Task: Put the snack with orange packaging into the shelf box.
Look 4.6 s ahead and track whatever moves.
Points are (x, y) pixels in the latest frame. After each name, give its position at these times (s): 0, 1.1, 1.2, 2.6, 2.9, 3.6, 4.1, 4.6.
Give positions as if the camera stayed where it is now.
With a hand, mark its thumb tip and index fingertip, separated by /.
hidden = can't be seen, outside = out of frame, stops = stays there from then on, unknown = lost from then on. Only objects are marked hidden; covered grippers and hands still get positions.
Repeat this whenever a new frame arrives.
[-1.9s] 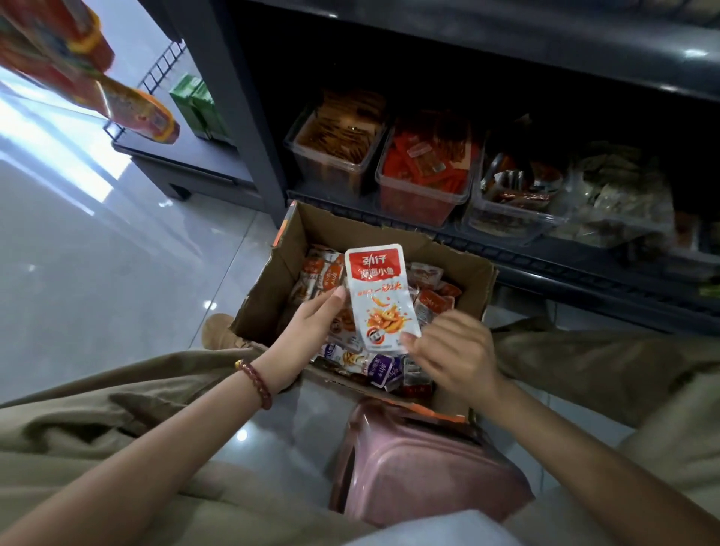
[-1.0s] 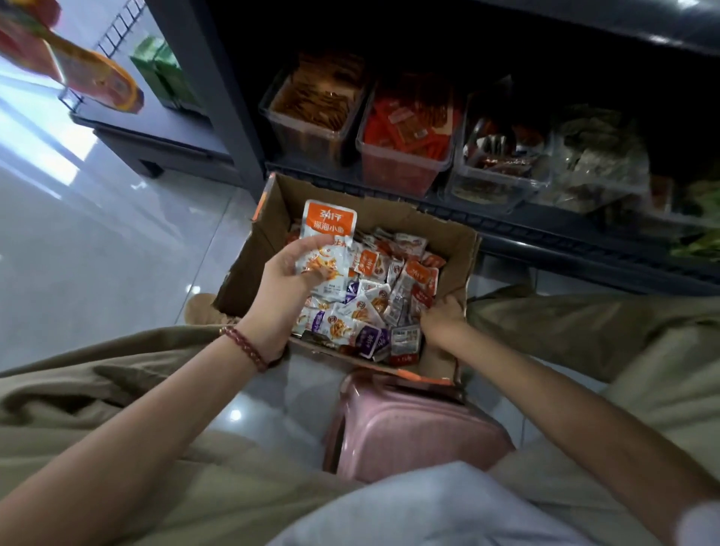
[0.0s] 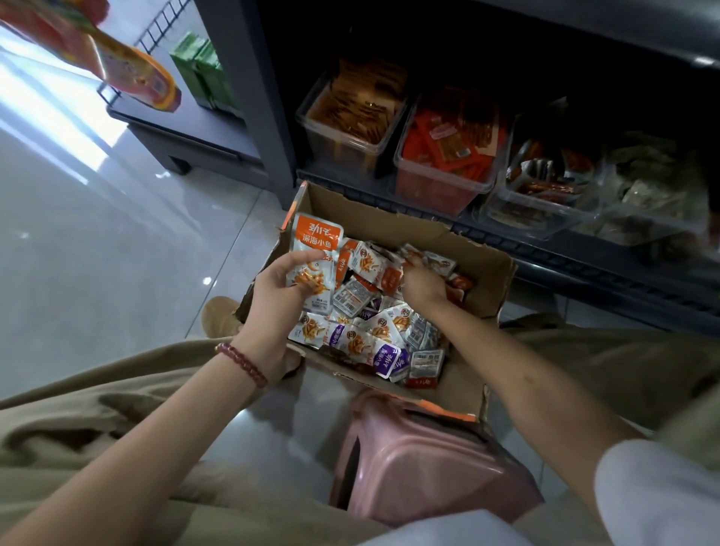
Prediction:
orange-topped white snack packet: (314, 262) (414, 241) (411, 245) outside outside outside hidden hidden
orange-topped white snack packet: (376, 268) (419, 279) (419, 263) outside outside outside outside outside
left hand: (312, 280)/(325, 255) (438, 279)/(429, 251) (434, 261)/(436, 230) outside outside outside outside outside
right hand: (417, 284)/(409, 264) (447, 206)/(448, 191) (451, 187)/(446, 173) unknown

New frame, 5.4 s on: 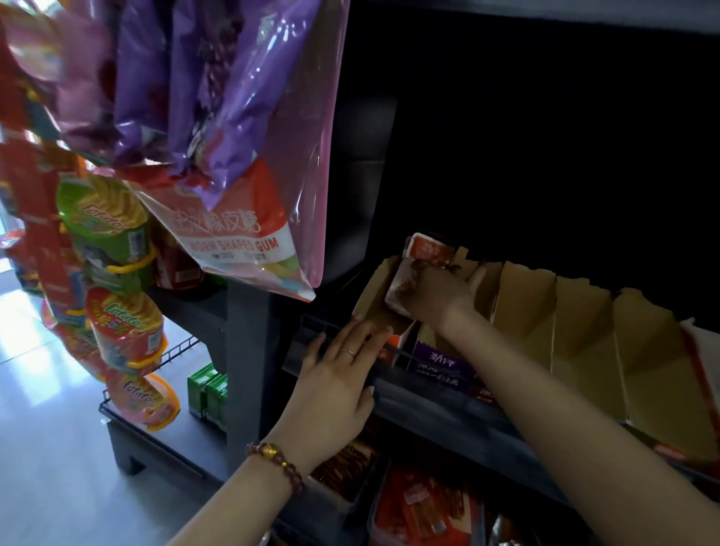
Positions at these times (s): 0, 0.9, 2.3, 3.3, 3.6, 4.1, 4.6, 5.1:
left hand: (371, 387)/(389, 327) (370, 390)/(387, 328) outside outside outside outside outside outside
right hand: (399, 287)/(415, 288) (398, 292)/(413, 269) outside outside outside outside outside outside

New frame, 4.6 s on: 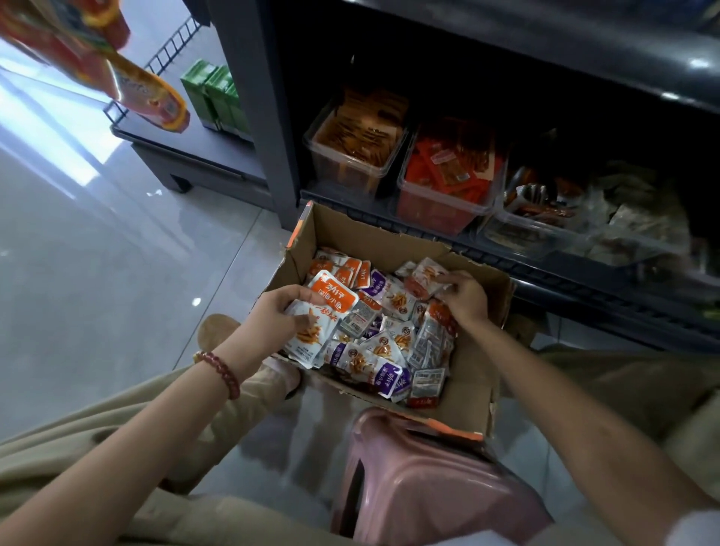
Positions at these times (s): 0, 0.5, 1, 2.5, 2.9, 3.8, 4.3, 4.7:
orange-topped white snack packet: (318, 317) (327, 319) (317, 319) outside outside outside hidden hidden
orange-topped white snack packet: hidden hidden (395, 341) outside outside outside stops
orange-topped white snack packet: (425, 279) (415, 291) (409, 309) stops
left hand: (316, 313)/(325, 300) (324, 314)/(332, 303) (311, 316)/(328, 307) outside outside outside outside outside
right hand: (448, 287)/(438, 280) (436, 295)/(428, 290) (413, 340)/(410, 325) outside outside outside outside outside

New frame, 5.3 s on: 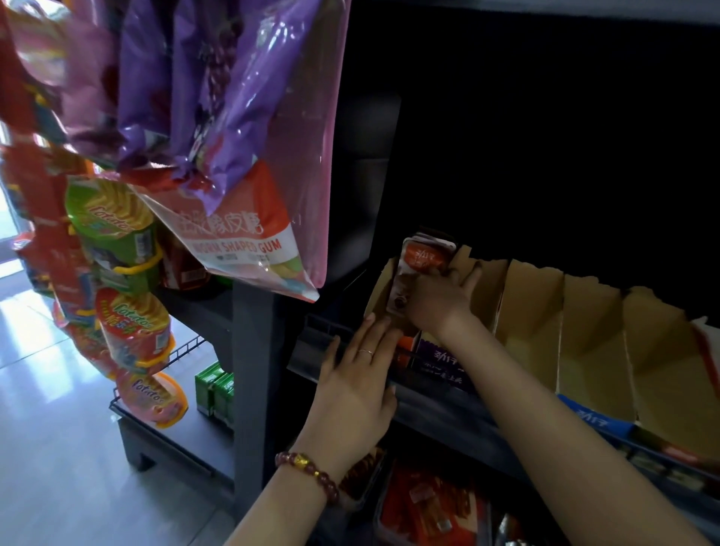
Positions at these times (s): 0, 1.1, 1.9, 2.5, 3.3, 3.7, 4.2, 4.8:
orange-topped white snack packet: (416, 278) hidden hidden hidden hidden hidden hidden (426, 291)
left hand: (390, 392)/(396, 330) outside outside outside outside outside outside outside
right hand: (405, 295)/(411, 278) outside outside outside outside outside outside outside

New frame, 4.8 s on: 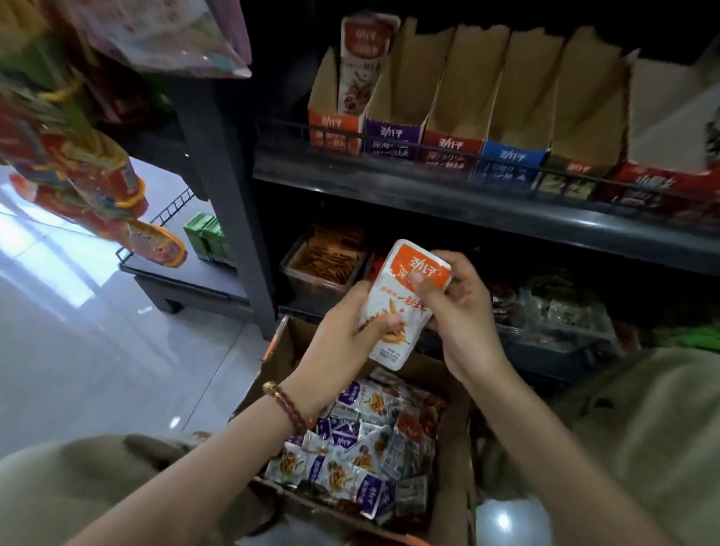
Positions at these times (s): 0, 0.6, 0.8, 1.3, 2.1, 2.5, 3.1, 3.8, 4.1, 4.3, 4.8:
orange-topped white snack packet: (403, 304) (403, 191) (394, 95) (352, 67) (358, 62) hidden hidden hidden hidden hidden hidden
orange-topped white snack packet: (404, 304) (407, 168) (394, 70) (348, 57) (354, 53) (356, 51) (350, 48) (350, 42) (351, 43) (349, 37) (337, 91)
left hand: (400, 312)/(396, 285) (397, 201)/(394, 186) (366, 157)/(345, 109) (333, 168)/(326, 124) (331, 184)/(329, 125) (331, 186)/(327, 128) (337, 169)/(335, 142) (330, 176)/(330, 139) (329, 182)/(329, 139) (329, 178)/(333, 143) (313, 333)/(314, 335)
right hand: (413, 271)/(418, 260) (405, 187)/(411, 142) (409, 91)/(409, 57) (359, 59)/(352, 10) (387, 65)/(380, 9) (366, 82)/(365, 58) (347, 91)/(346, 39) (362, 79)/(368, 85) (360, 74)/(364, 78) (362, 76)/(355, 71) (351, 294)/(348, 298)

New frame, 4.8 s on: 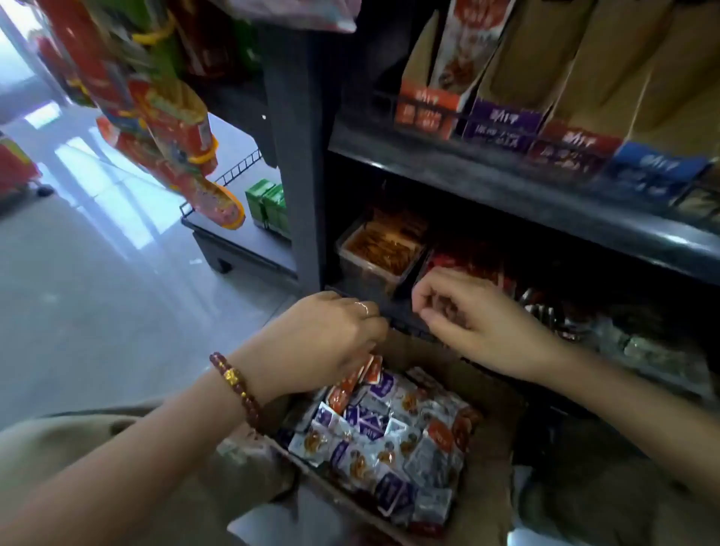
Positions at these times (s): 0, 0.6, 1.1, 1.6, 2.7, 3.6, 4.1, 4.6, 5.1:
orange-topped white snack packet: hidden (345, 392) (348, 387) (346, 392) (278, 406) (439, 344) (462, 328) (470, 288) (462, 143)
orange-topped white snack packet: hidden hidden hidden hidden (354, 377) (447, 365) (474, 346) (470, 291) (462, 149)
left hand: (368, 342)/(367, 343) (274, 434)/(275, 441) (270, 424)/(275, 422) (276, 416)/(283, 413) (259, 403)/(285, 401) (455, 364)/(443, 344) (492, 343)/(471, 263) (497, 313)/(479, 273) (478, 179)/(449, 103)
right hand: (418, 307)/(415, 311) (356, 411)/(348, 402) (341, 404)/(349, 402) (355, 387)/(358, 385) (359, 385)/(357, 380) (470, 351)/(480, 316) (483, 288)/(477, 287) (488, 240)/(484, 244) (457, 146)/(477, 117)

